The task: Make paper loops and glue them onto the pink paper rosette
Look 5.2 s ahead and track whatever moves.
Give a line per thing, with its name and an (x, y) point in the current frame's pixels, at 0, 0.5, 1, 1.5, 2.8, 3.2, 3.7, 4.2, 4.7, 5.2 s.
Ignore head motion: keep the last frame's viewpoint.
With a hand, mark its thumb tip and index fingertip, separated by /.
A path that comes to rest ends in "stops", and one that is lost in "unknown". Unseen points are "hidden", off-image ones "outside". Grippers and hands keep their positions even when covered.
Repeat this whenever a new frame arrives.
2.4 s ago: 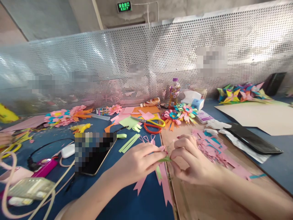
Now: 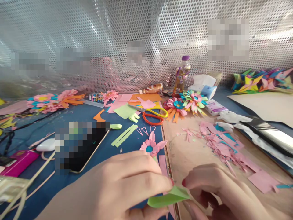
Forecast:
green paper loop: (168, 198) (167, 198) (167, 195) (167, 193) (162, 161) (162, 161) (164, 162) (163, 159) (162, 159) (163, 162)
left hand: (164, 203)/(176, 193) (165, 202)/(180, 194) (161, 200)/(179, 191) (161, 197)/(177, 191) (164, 168)/(166, 163) (165, 168)/(165, 164) (165, 168)/(165, 164) (164, 164)/(163, 162) (165, 167)/(164, 163) (163, 174)/(165, 166)

